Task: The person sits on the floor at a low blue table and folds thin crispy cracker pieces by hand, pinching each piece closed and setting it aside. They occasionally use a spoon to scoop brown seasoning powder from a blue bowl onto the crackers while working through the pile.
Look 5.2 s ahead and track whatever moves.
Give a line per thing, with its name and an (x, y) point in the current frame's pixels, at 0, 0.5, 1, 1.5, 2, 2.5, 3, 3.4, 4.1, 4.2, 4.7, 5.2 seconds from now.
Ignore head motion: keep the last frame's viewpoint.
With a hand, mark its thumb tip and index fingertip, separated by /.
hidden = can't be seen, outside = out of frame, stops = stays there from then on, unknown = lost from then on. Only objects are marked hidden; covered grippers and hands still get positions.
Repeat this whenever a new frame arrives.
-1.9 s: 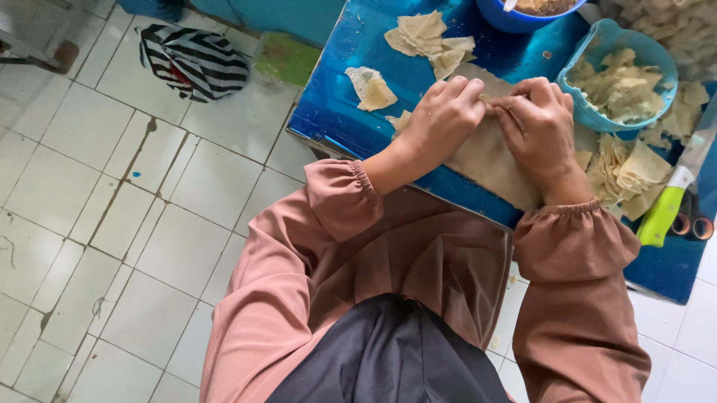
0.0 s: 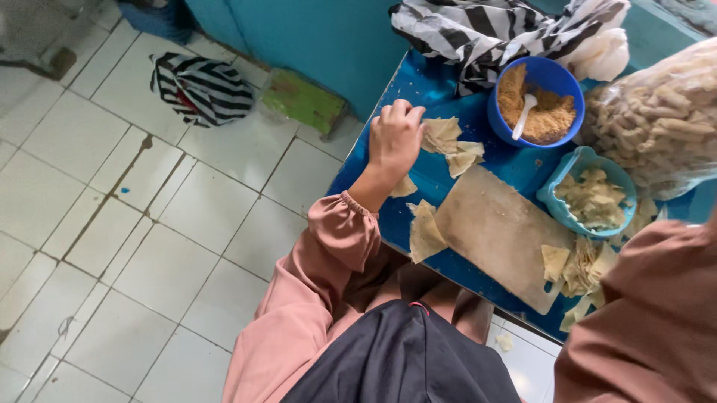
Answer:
thin pale cracker sheet: hidden (441, 137) (448, 134) (473, 208) (481, 230) (486, 241) (482, 226) (477, 213) stops
whitish lacy cracker piece: (404, 186) (404, 186) (404, 186) (404, 186) (404, 186) (404, 186) (404, 186) (404, 186) (399, 177) (397, 178) (397, 174) (389, 172)
small torn cracker scrap: hidden hidden hidden hidden hidden hidden hidden hidden hidden hidden (444, 174) (468, 216)
left hand: (427, 126)/(425, 108) (432, 118)/(435, 107) (445, 117)/(452, 100) (463, 197)/(465, 191) (452, 219)/(457, 203) (460, 258)/(466, 222) (462, 222)/(465, 216) (437, 184)/(444, 173) (398, 173)/(396, 149) (396, 168)/(396, 148) (393, 166)/(404, 148) (462, 219)/(459, 211)

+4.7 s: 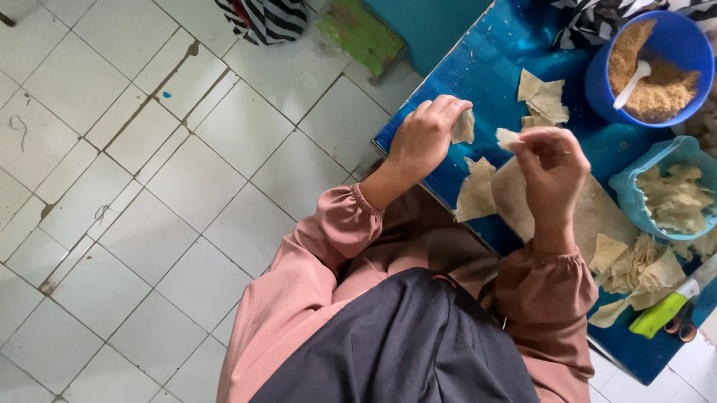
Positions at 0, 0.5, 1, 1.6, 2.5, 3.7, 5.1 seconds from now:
white plastic spoon: (633, 83) (633, 83) (633, 83) (633, 83) (633, 83) (698, 73) (644, 69)
small torn cracker scrap: (507, 139) (521, 190) (525, 193) hidden hidden hidden hidden
left hand: (452, 120)/(471, 102) (514, 191)/(512, 183) (515, 181)/(516, 179) (520, 172)/(529, 156) (524, 178)/(520, 163) (528, 186)/(522, 181) (524, 177)/(521, 172)
right hand: (516, 144)/(526, 136) (528, 193)/(534, 181) (539, 192)/(545, 191) (624, 203)/(636, 200) (605, 219)/(623, 187) outside (627, 109)/(649, 89)

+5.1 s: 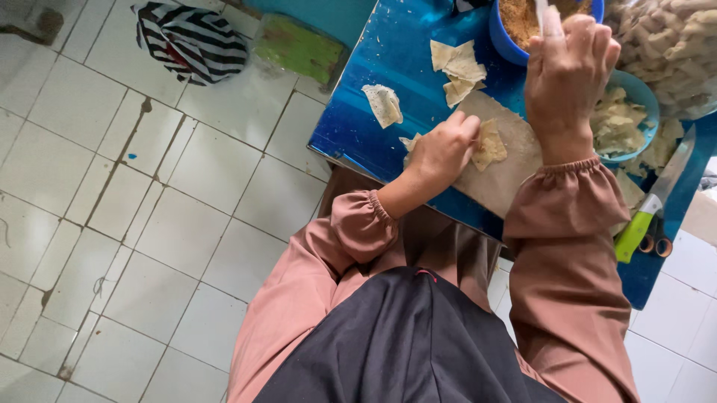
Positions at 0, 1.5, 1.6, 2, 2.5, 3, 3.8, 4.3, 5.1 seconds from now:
white plastic spoon: (542, 11) (527, 38) stops
thin pale cracker sheet: (488, 144) (488, 150) (490, 149) (486, 148) (489, 145) (493, 145) (488, 149) (504, 131) (535, 98)
left hand: (476, 141)/(472, 137) (464, 173)/(469, 163) (469, 169)/(470, 163) (463, 166)/(464, 163) (464, 169)/(478, 158) (474, 158)/(478, 152) (469, 147)/(470, 144) (471, 149)/(483, 122) (406, 119)/(416, 84)
right hand: (544, 52)/(556, 28) (493, 169)/(497, 168) (493, 168)/(498, 170) (489, 165)/(495, 162) (491, 164)/(493, 159) (493, 169)/(495, 161) (493, 158)/(499, 154) (503, 156)/(499, 136) (545, 112)/(549, 107)

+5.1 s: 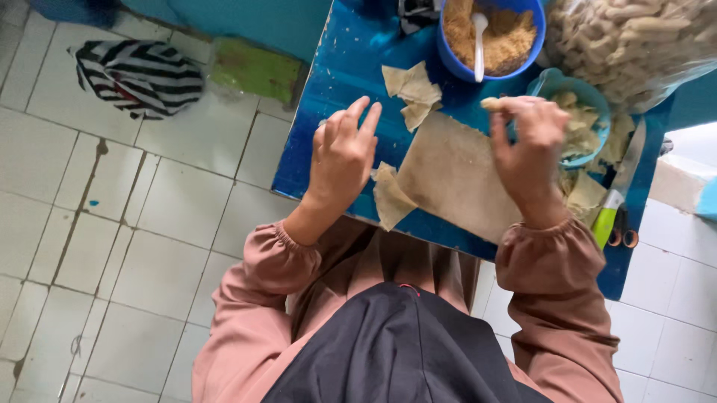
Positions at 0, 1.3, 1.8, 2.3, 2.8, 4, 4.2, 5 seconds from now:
fan-shaped cracker sheet: hidden (411, 94) (414, 105) (390, 110) (368, 104) (445, 163) stops
small triangular cracker piece: (392, 78) (392, 78) (392, 78) (392, 78) (392, 78) (392, 78) (373, 67) (395, 96)
left hand: (370, 138)/(375, 104) (389, 114)/(386, 95) (406, 106)/(404, 92) (380, 98)/(386, 80) (362, 82)/(361, 63) (430, 112)/(436, 99) (380, 42)/(388, 26) (407, 63)/(407, 44)
right hand: (504, 116)/(507, 111) (433, 80)/(432, 74) (425, 98)/(423, 91) (406, 93)/(406, 91) (417, 83)/(420, 60) (473, 126)/(481, 108) (488, 117)/(493, 101) (474, 122)/(477, 111)

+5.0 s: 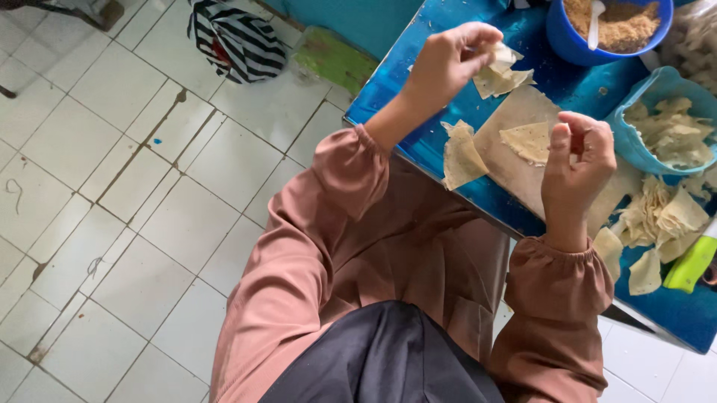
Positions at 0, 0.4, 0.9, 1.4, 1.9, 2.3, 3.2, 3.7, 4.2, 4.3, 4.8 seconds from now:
fan-shaped cracker sheet: (527, 141) (527, 141) (527, 141) (527, 141) (527, 141) (527, 141) (527, 141) (531, 151) (529, 157) (531, 154) (525, 156)
small triangular cracker piece: (497, 54) (536, 150) (507, 188) (504, 205) (559, 216) (559, 220) (517, 178) (531, 166) hidden hidden hidden
narrow cracker sliver: hidden hidden hidden hidden hidden (465, 77) (442, 60) stops
left hand: (504, 50)/(510, 30) (515, 158)/(526, 135) (484, 179)/(496, 165) (487, 187)/(502, 184) (535, 194)/(534, 188) (442, 76)/(442, 68) (508, 178)/(517, 178) (510, 180)/(516, 170) (493, 171)/(514, 153) (496, 165)/(516, 148) (502, 170)/(492, 152)
right hand: (558, 128)/(563, 118) (532, 158)/(541, 154) (517, 190)/(521, 182) (519, 205)/(506, 194) (535, 224)/(539, 216) (546, 221)/(539, 212) (521, 205)/(539, 176) (521, 182)/(530, 176) (605, 175)/(603, 166) (609, 175)/(609, 166) (551, 186)/(535, 146)

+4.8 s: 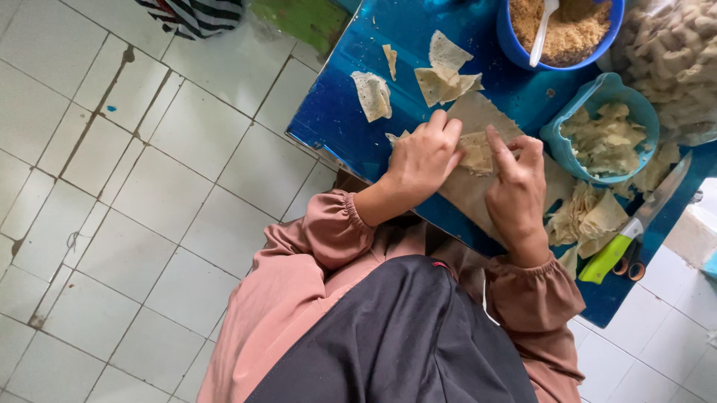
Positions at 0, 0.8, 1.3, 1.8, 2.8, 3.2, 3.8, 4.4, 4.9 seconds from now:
white plastic spoon: (543, 26) (543, 26) (543, 26) outside (596, 115) (518, 175) (589, 59) (568, 44) (568, 44)
left hand: (461, 152)/(451, 136) (459, 143)/(456, 134) (462, 150)/(462, 144) (467, 169)/(467, 155) (454, 158)/(452, 150) (462, 145)/(458, 139) (474, 155)/(469, 152) (470, 176)/(468, 166) (464, 178)/(465, 171)
right hand: (505, 169)/(491, 132) (510, 174)/(497, 134) (537, 157)/(543, 136) (600, 14)/(606, 15) (674, 135)/(651, 136) (548, 191)/(540, 181) (579, 113)/(579, 102) (493, 180)/(503, 181) (488, 177)/(495, 172)

